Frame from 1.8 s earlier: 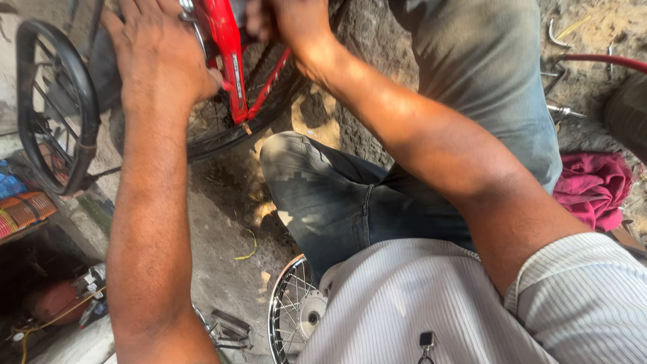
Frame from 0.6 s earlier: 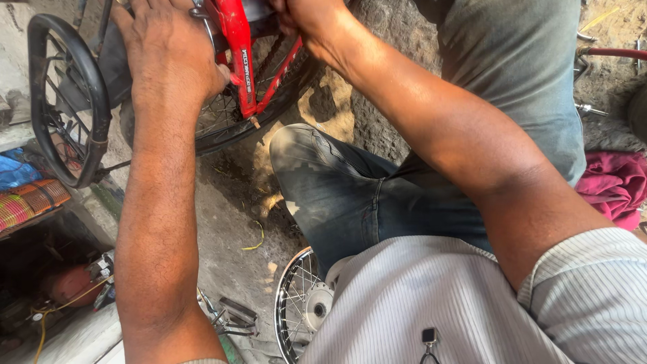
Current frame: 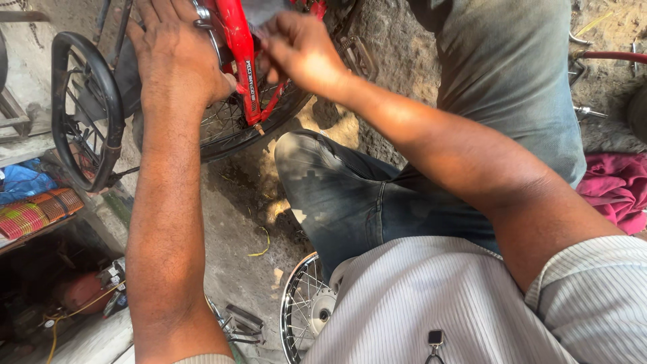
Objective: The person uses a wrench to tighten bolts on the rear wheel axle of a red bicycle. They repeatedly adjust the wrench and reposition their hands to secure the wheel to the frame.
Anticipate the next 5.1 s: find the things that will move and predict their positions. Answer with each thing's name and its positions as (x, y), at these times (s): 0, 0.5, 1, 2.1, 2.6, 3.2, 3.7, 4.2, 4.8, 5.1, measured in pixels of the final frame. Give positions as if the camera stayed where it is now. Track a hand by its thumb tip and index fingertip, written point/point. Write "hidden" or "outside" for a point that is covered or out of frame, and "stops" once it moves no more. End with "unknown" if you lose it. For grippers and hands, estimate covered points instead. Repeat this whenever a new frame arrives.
silver wrench: (257, 35) (259, 38) hidden (256, 24) (255, 29) (261, 37) (266, 24) (263, 34) (258, 47) (261, 29)
left hand: (234, 78)/(180, 2) (228, 77)/(181, 23) (225, 77)/(194, 41) (229, 75)/(205, 37) (217, 77)/(198, 57) (231, 76)/(193, 47) (241, 81)/(184, 10) (233, 83)/(186, 11) (234, 86)/(169, 3) (235, 89)/(177, 9)
right hand: (269, 36)/(270, 43) (266, 44)/(257, 41) outside/(271, 17) (263, 27)/(251, 21) (258, 33)/(255, 38) (262, 43)/(254, 34) (267, 33)/(257, 26) outside/(280, 17) (271, 52)/(276, 51) (273, 27)/(269, 37)

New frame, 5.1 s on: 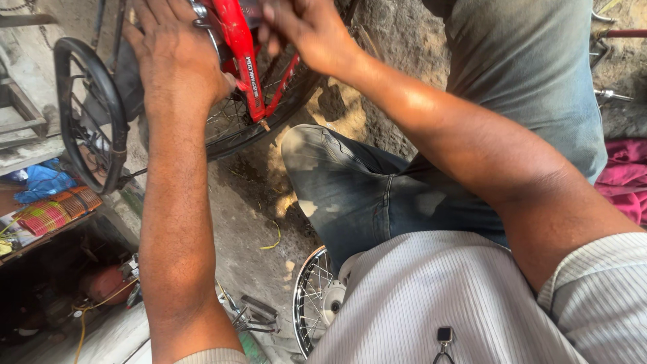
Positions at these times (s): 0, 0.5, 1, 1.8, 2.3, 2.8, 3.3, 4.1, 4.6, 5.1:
silver wrench: (257, 12) (264, 31) (261, 29) (257, 27) (259, 33) (256, 26) (255, 30) (259, 28) hidden hidden
left hand: (234, 77)/outside (225, 73)/(196, 21) (220, 72)/(196, 22) (237, 70)/(193, 21) (238, 73)/(201, 27) (232, 64)/(203, 29) (230, 58)/(198, 16) (231, 73)/(194, 16) (230, 68)/(202, 23) (227, 71)/(201, 21)
right hand: (270, 10)/(266, 21) (273, 37)/(264, 34) (280, 1)/(272, 22) (269, 32)/(276, 34) (262, 40)/(270, 39) (265, 32)/(263, 25) (259, 30)/(262, 37) (266, 30)/(265, 36) (274, 18)/(280, 38) (282, 6)/(277, 29)

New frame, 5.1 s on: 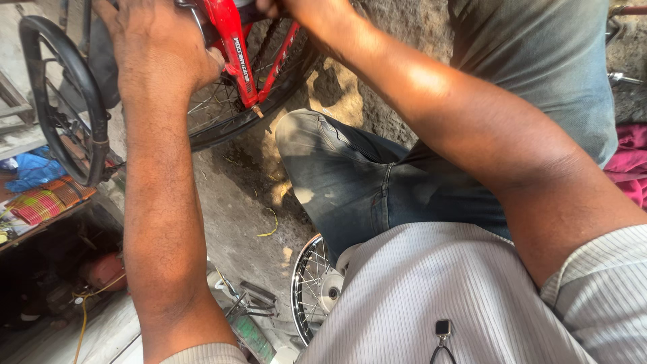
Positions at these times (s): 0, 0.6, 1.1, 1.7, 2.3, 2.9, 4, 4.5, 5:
silver wrench: hidden (244, 10) hidden hidden (265, 19) (334, 51) (332, 47) (290, 14) (229, 1)
red bicycle: (225, 26) (222, 27) (225, 28) (221, 48) (218, 66) (171, 7) outside outside outside
right hand: outside/(261, 4) (257, 15)/(242, 6) outside/(260, 12) outside/(272, 3) (284, 37)/(270, 7) (351, 59)/(343, 66) (346, 61)/(342, 66) (307, 33)/(297, 15) (241, 13)/(243, 12)

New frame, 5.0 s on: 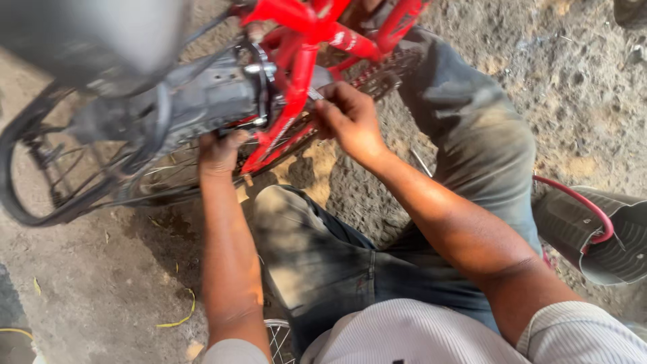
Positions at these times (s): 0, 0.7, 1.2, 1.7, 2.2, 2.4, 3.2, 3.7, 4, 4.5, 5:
silver wrench: (316, 96) (315, 96) (314, 99) (316, 109) (316, 110) (313, 106) (312, 96) (301, 111) (310, 94) (313, 86) (315, 68)
red bicycle: (273, 81) (273, 89) (278, 103) (289, 105) (298, 118) (295, 114) (268, 97) (256, 97) stops
left hand: (244, 134)/(232, 107) (238, 132)/(228, 116) (245, 138)/(229, 115) (247, 152)/(240, 124) (242, 142)/(224, 136) (241, 140)/(229, 137) (223, 133)/(212, 119) (218, 130)/(207, 112) (219, 130)/(206, 113) (219, 131)/(206, 111) (220, 130)/(204, 108)
right hand: (323, 105)/(321, 105) (321, 101)/(324, 106) (316, 101)/(317, 106) (318, 102)/(319, 105) (318, 106)/(318, 105) (315, 104)/(315, 103) (316, 102)/(314, 104) (303, 113)/(298, 101) (315, 101)/(304, 93) (321, 90)/(312, 83) (321, 61)/(326, 73)

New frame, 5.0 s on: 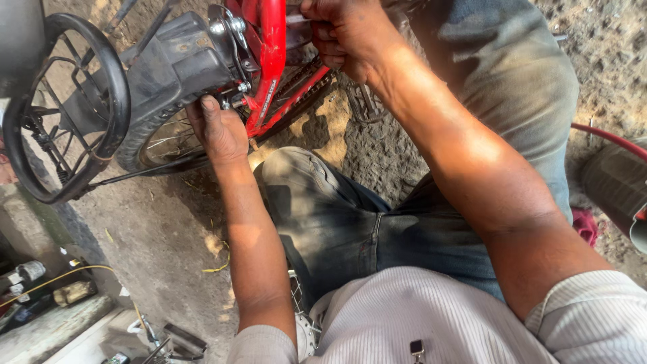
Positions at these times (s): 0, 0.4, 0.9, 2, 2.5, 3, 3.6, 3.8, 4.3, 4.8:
silver wrench: (298, 19) (292, 59) (291, 57) (296, 44) (288, 63) (291, 31) (289, 63) (291, 59) (297, 50) (291, 53)
red bicycle: (247, 58) (248, 57) (249, 62) (247, 58) (247, 59) (249, 56) (248, 59) (249, 60) (257, 57) (244, 86)
left hand: (207, 103)/(194, 78) (214, 107)/(201, 79) (213, 109)/(203, 82) (212, 109)/(202, 78) (212, 110)/(203, 79) (213, 110)/(204, 80) (212, 110)/(202, 77) (212, 110)/(202, 78) (216, 109)/(204, 77) (246, 146)/(232, 138)
right hand: (305, 9)/(312, 23) (292, 68)/(289, 63) (295, 65)/(286, 54) (308, 46)/(297, 55) (291, 68)/(287, 53) (294, 38)/(295, 48) (290, 74)/(286, 60) (290, 69)/(283, 57) (294, 58)/(291, 60) (294, 66)/(304, 76)

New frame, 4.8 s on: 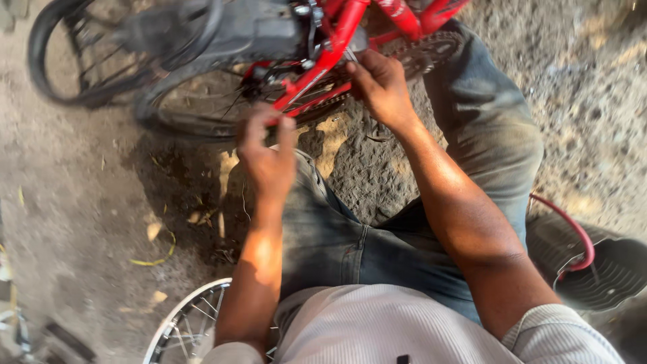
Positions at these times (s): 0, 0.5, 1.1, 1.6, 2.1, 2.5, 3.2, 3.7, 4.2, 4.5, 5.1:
silver wrench: (351, 57) (382, 89) (411, 87) (399, 77) (399, 41) (372, 31) (366, 37) (387, 17) (379, 15) (375, 14) (367, 23)
red bicycle: (303, 45) (303, 45) (303, 45) (303, 45) (308, 32) (310, 27) (286, 45) (283, 42) (283, 43) (274, 38) (275, 38)
left hand: (297, 117)/(284, 108) (443, 342)/(429, 328) (449, 350)/(429, 337) outside unknown
right hand: (350, 68)/(353, 79) (378, 108)/(382, 116) (400, 107)/(400, 117) (392, 98)/(398, 105) (407, 56)/(405, 61) (376, 42)/(369, 46) (364, 47)/(362, 31) (384, 21)/(375, 13) (440, 1)/(428, 18) (378, 20)/(378, 18) (367, 30)/(374, 36)

